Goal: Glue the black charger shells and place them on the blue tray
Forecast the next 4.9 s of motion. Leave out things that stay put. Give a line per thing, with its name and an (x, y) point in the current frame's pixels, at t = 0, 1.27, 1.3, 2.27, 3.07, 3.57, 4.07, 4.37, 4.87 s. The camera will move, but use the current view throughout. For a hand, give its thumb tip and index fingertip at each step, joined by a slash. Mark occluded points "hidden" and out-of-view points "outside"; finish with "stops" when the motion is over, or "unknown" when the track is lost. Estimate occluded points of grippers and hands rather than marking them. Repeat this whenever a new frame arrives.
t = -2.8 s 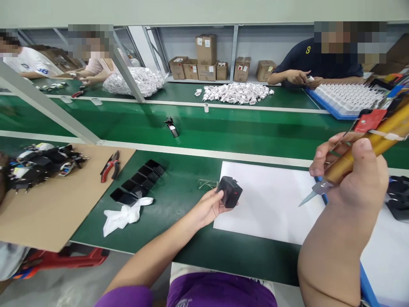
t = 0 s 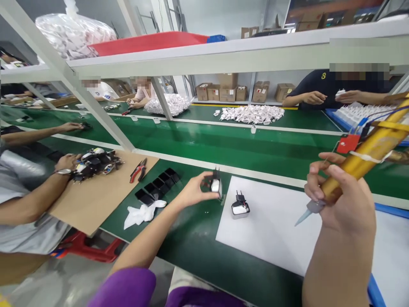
gold glue dispenser: (361, 159) (362, 173) (363, 170) hidden (371, 169) (380, 168) (379, 167) (374, 162) (372, 161)
black charger with plug: (215, 184) (255, 239) (258, 238) (268, 258) (286, 241) (304, 246) (289, 232) (253, 213) (248, 215)
left hand: (218, 195)/(217, 176) (255, 245)/(253, 224) (258, 245)/(256, 223) (282, 263)/(276, 228) (271, 244)/(270, 220) (291, 248)/(283, 230) (282, 235)/(273, 217) (238, 195)/(253, 206) (234, 197)/(252, 209)
right hand: (326, 167)/(322, 158) (326, 172)/(307, 170) (325, 173)/(307, 171) unknown

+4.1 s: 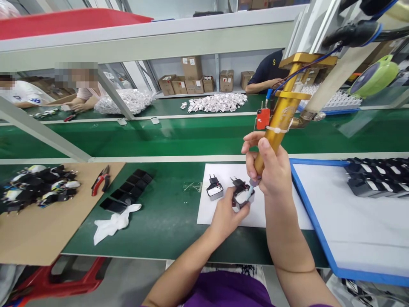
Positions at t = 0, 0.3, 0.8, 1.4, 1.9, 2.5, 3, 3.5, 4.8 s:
gold glue dispenser: (278, 125) (278, 124) (279, 124) (280, 124) (286, 122) (288, 121) (308, 117) (334, 130) (334, 130)
black charger with plug: (215, 189) (215, 189) (215, 189) (215, 189) (215, 189) (211, 191) (209, 192) (210, 202) (211, 200)
black charger with plug: (242, 195) (215, 189) (211, 190) (210, 195) (231, 211) (218, 203) (217, 201) (220, 208) (227, 195)
left hand: (248, 203)/(240, 191) (206, 180)/(222, 186) (203, 183)/(219, 188) (202, 184)/(220, 192) (235, 220)/(228, 206) (223, 209)/(213, 188) (220, 207)/(207, 182) (223, 214)/(213, 188) (213, 213)/(208, 187)
right hand: (260, 137)/(247, 141) (262, 134)/(254, 137) (264, 132)/(258, 137) (265, 131)/(261, 135) (268, 129)/(265, 134) (270, 129)/(267, 133) (281, 128)/(293, 131) (295, 152)/(332, 137) (222, 201)/(231, 180)

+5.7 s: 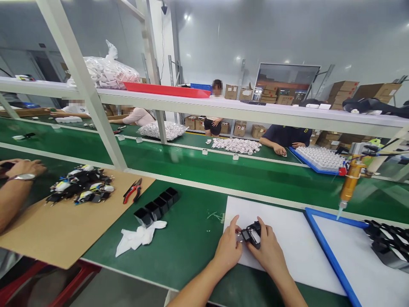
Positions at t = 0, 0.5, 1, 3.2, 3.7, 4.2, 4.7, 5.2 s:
black charger with plug: (246, 235) (285, 255) (397, 276) hidden hidden hidden hidden hidden
black charger with plug: (255, 234) (296, 252) outside hidden hidden hidden hidden hidden
green circuit board with plug cap: hidden hidden hidden hidden hidden (91, 198) (180, 213) (208, 222)
left hand: (236, 246)/(238, 217) (236, 247)/(239, 220) (238, 237)/(238, 215) (150, 207)/(151, 201) (110, 187)/(99, 187) (113, 186)/(112, 183) (184, 212)/(180, 198) (199, 229)/(205, 215)
right hand: (251, 239)/(258, 218) (288, 255)/(292, 232) (395, 278)/outside (244, 237)/(240, 232) (229, 238)/(225, 233) (229, 237)/(225, 232) (205, 231)/(199, 212) (211, 226)/(208, 221)

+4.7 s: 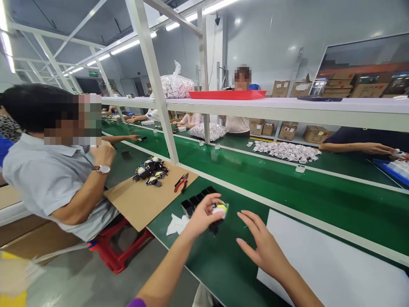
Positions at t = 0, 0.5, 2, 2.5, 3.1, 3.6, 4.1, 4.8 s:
green circuit board with plug cap: (219, 211) (248, 230) (251, 245) (265, 218) (302, 220) (320, 214) (323, 213) (318, 227)
empty black charger shell: (210, 192) (210, 192) (210, 192) (212, 194) (280, 199) (292, 202) (287, 194) (281, 198)
left hand: (223, 211)/(220, 196) (239, 235)/(245, 221) (245, 238)/(247, 250) (224, 194)/(220, 184) (286, 223)/(293, 188) (303, 221)/(302, 187) (294, 205)/(291, 171) (285, 209)/(280, 181)
right hand: (243, 238)/(238, 216) (250, 235)/(248, 228) (261, 251)/(244, 222) (274, 219)/(263, 205) (314, 227)/(305, 202) (343, 229)/(331, 197) (336, 232)/(345, 205) (347, 246)/(325, 209)

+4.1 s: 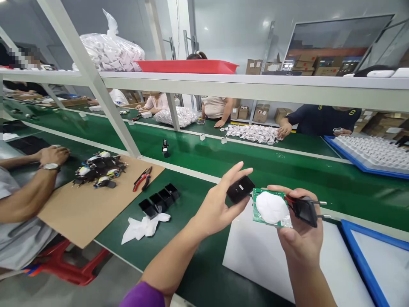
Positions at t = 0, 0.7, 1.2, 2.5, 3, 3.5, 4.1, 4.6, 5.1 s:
green circuit board with plug cap: (272, 208) (265, 228) (265, 246) (262, 241) (289, 199) (282, 196) (285, 191) (275, 194) (275, 195)
empty black charger shell: (240, 189) (234, 206) (258, 215) (239, 191) (251, 203) (255, 230) (266, 229) stops
black charger with plug: (166, 148) (166, 148) (166, 148) (166, 148) (166, 148) (166, 148) (216, 161) (222, 198) (225, 193)
left hand: (248, 199)/(244, 163) (233, 211)/(234, 175) (243, 226)/(239, 175) (257, 213)/(240, 173) (263, 217)/(266, 187) (257, 253)/(265, 222) (221, 170)/(215, 162) (220, 210)/(217, 183) (269, 245)/(267, 216)
right hand: (282, 229)/(293, 196) (289, 248)/(274, 204) (297, 271)/(268, 214) (283, 267)/(273, 216) (310, 197)/(293, 183) (296, 195)/(287, 181) (300, 195)/(294, 179) (284, 199)/(286, 180) (285, 203)/(288, 181)

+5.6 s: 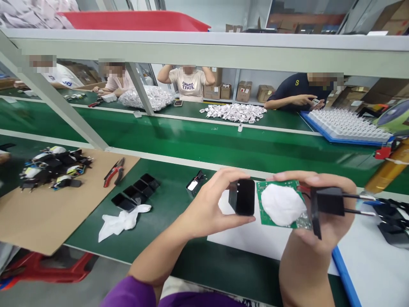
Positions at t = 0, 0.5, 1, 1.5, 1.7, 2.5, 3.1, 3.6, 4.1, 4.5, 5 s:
green circuit board with plug cap: (283, 205) (251, 209) (246, 207) (241, 198) (237, 194) (239, 194) (256, 197) (248, 202) (242, 204) (241, 208) (246, 214)
empty black charger shell: (243, 197) (221, 199) (217, 202) (214, 196) (211, 195) (212, 190) (218, 194) (219, 194) (215, 196) (214, 200) (217, 209)
left hand: (254, 221)/(252, 180) (247, 232)/(248, 184) (248, 234)/(250, 187) (237, 216)/(242, 183) (234, 216)/(238, 182) (238, 216)/(237, 171) (238, 223)/(235, 178) (242, 225)/(241, 181) (244, 228)/(243, 183) (244, 233)/(243, 185) (243, 239)/(240, 192)
right hand: (293, 224)/(312, 186) (256, 233)/(276, 196) (250, 226)/(264, 193) (261, 207)/(263, 192) (264, 199)/(259, 192) (237, 212)/(247, 176) (253, 217)/(270, 177) (247, 218)/(257, 182) (241, 221)/(249, 187) (240, 227)/(248, 193) (246, 237)/(254, 198)

